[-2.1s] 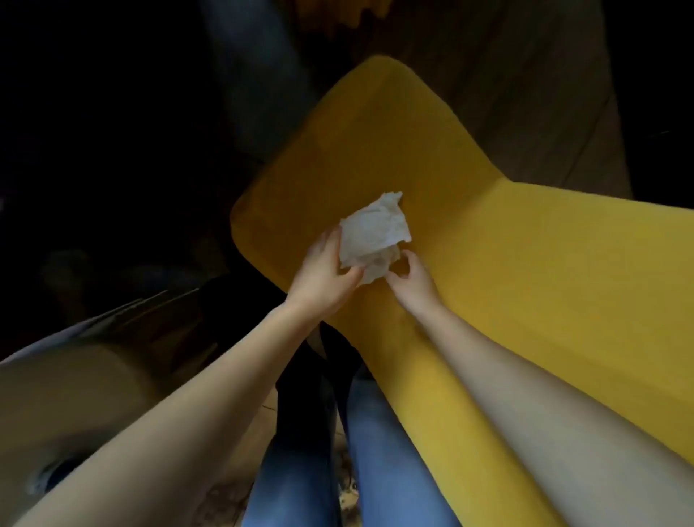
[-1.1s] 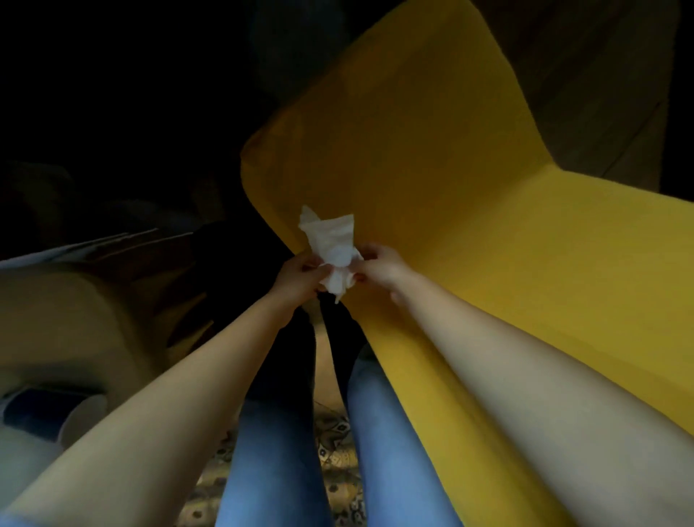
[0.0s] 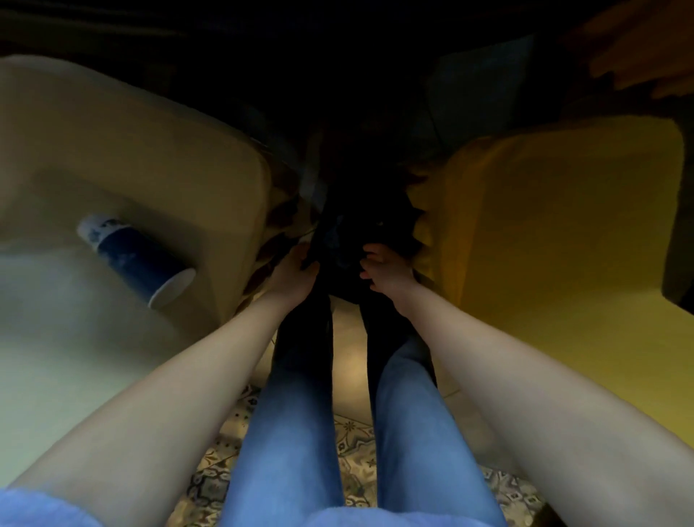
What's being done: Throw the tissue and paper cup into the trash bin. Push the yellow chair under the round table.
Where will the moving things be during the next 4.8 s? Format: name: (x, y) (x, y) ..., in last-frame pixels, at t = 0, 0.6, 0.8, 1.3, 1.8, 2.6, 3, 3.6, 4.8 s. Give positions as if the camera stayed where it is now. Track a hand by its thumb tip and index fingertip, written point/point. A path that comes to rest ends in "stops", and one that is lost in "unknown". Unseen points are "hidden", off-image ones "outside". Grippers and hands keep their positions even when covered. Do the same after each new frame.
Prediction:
blue paper cup: (138, 262) (144, 261) (147, 260) (233, 272) (347, 260) hidden hidden hidden hidden
yellow covered chair: (575, 299) (575, 299) (575, 299) (575, 299) (575, 299) (575, 299) (575, 299) (575, 299) (546, 264)
left hand: (316, 262)/(308, 244) (98, 237)/(77, 211) (102, 231)/(83, 213) (170, 260)/(163, 250) (333, 302)/(327, 303) (488, 344)/(478, 283) (574, 526)/(583, 456) outside outside
right hand: (363, 260)/(363, 247) (200, 274)/(200, 285) (169, 273)/(172, 289) (263, 274)/(267, 255) (374, 256)/(378, 231) (500, 339)/(520, 284) (569, 494)/(611, 431) outside outside

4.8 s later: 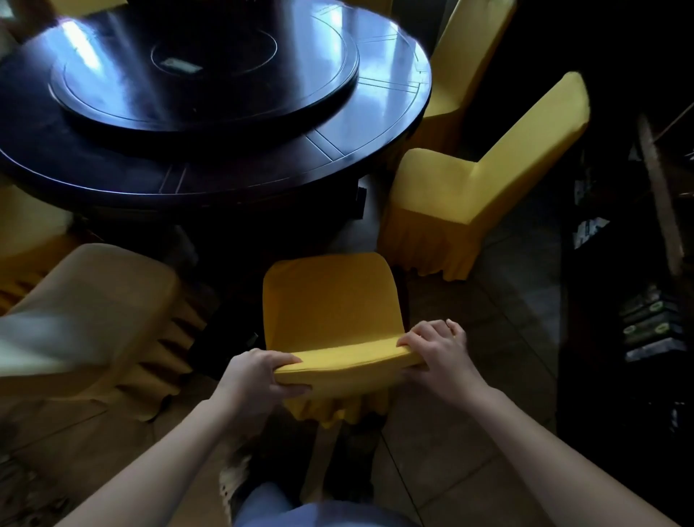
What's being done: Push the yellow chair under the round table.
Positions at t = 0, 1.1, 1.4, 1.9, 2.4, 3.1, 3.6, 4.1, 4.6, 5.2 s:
yellow covered chair: (334, 337) (321, 276) (319, 266) (320, 261) (330, 250) (411, 194) stops
left hand: (308, 388)/(305, 362) (299, 266)/(293, 256) (302, 246)/(295, 240) (303, 240)/(293, 233) (319, 229)/(305, 225) (421, 203)/(417, 187) (585, 175)/(587, 136) (626, 159)/(630, 124) (650, 108)/(644, 79) (595, 89)/(578, 71)
right hand: (400, 369)/(398, 341) (370, 247)/(365, 230) (367, 234)/(364, 217) (366, 229)/(365, 210) (375, 219)/(382, 196) (442, 207)/(450, 180) (585, 191)/(600, 165) (633, 171)/(651, 149) (655, 121)/(667, 99) (599, 92)/(601, 75)

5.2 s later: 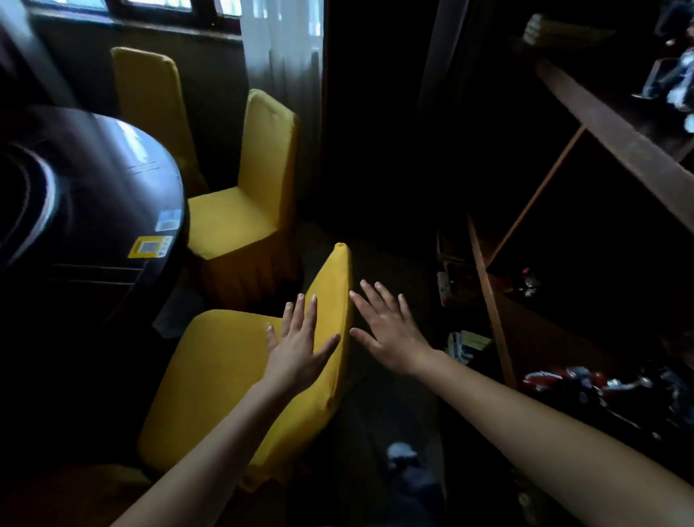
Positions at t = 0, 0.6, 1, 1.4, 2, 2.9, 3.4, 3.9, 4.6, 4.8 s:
yellow covered chair: (260, 375) (260, 375) (281, 361) (269, 363) (223, 370) (210, 358) (213, 356) (210, 351) (236, 210) (236, 210)
left hand: (337, 332)/(313, 292) (337, 337)/(305, 317) (354, 341)/(321, 336) (335, 343)/(307, 341) (250, 341)/(224, 354) (217, 342)/(194, 353) (216, 338)/(194, 358) (191, 318)/(182, 347) (268, 162)/(249, 149) (290, 145)/(273, 132)
right hand: (350, 327)/(353, 289) (347, 300)/(328, 279) (352, 296)/(326, 279) (338, 293)/(314, 281) (265, 290)/(251, 276) (238, 287)/(226, 272) (235, 288)/(226, 271) (232, 276)/(227, 273) (269, 170)/(263, 153) (293, 150)/(291, 134)

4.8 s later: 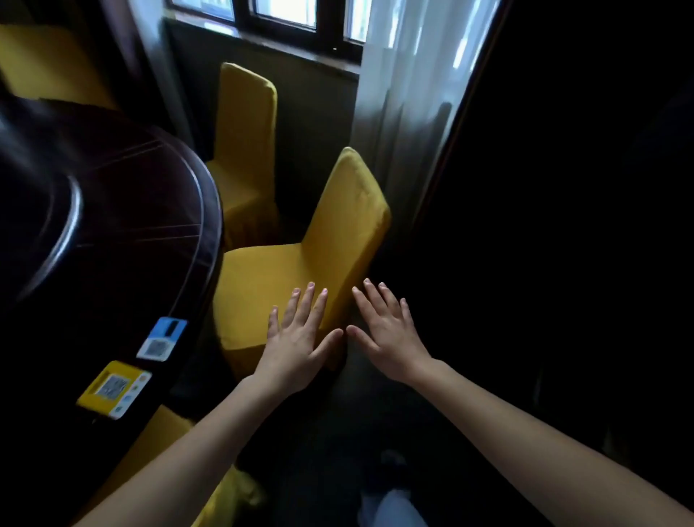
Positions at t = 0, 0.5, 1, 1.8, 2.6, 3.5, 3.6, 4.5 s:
yellow covered chair: (301, 274) (301, 274) (301, 274) (301, 274) (306, 266) (293, 281) (293, 284) (268, 292)
left hand: (340, 328)/(324, 285) (417, 230)/(400, 201) (417, 196)/(395, 175) (380, 145)/(360, 134) (373, 179)/(350, 199) (362, 197)/(338, 218) (360, 203)/(337, 224) (319, 207)/(303, 233)
right hand: (347, 324)/(356, 285) (422, 234)/(424, 208) (427, 205)/(426, 184) (386, 154)/(379, 136) (371, 177)/(351, 173) (350, 180)/(332, 183) (351, 185)/(333, 187) (312, 188)/(291, 194)

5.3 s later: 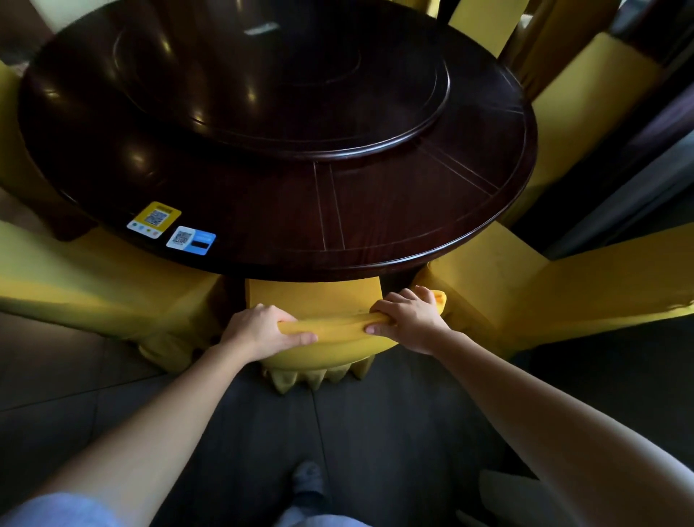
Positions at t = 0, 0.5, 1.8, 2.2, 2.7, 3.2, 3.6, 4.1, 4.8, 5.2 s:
yellow covered chair: (323, 326) (330, 330) (543, 258) stops
yellow covered chair: (526, 288) (526, 288) (526, 288) (526, 288) (523, 293) (521, 296) (520, 296) (490, 284) (459, 266) (454, 268)
left hand: (319, 332)/(303, 324) (352, 327)/(337, 313) outside/(683, 283) outside outside outside outside (666, 269)/(635, 252) (615, 224)/(593, 213) (605, 227)/(573, 220)
right hand: (365, 326)/(371, 307) (374, 330)/(378, 307) outside outside outside outside outside/(693, 244) (663, 255)/(645, 227) (608, 218)/(586, 196) (609, 217)/(584, 187)

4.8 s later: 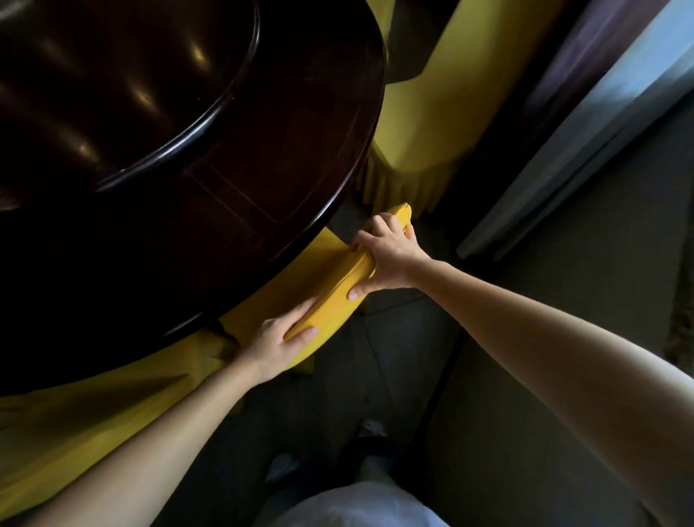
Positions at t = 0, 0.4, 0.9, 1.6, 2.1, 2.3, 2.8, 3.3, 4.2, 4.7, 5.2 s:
yellow covered chair: (314, 293) (311, 295) (306, 309) (345, 291) stops
left hand: (317, 326)/(318, 293) (316, 324)/(312, 294) (347, 253)/(334, 219) (440, 123)/(425, 103) (489, 77)/(475, 54) (508, 50)/(493, 26) (553, 16)/outside outside outside outside outside
right hand: (346, 297)/(349, 247) (347, 296)/(348, 232) (366, 272)/(363, 222) (452, 147)/(458, 122) (493, 84)/(497, 62) (512, 54)/(513, 33) (560, 2)/outside outside outside outside outside

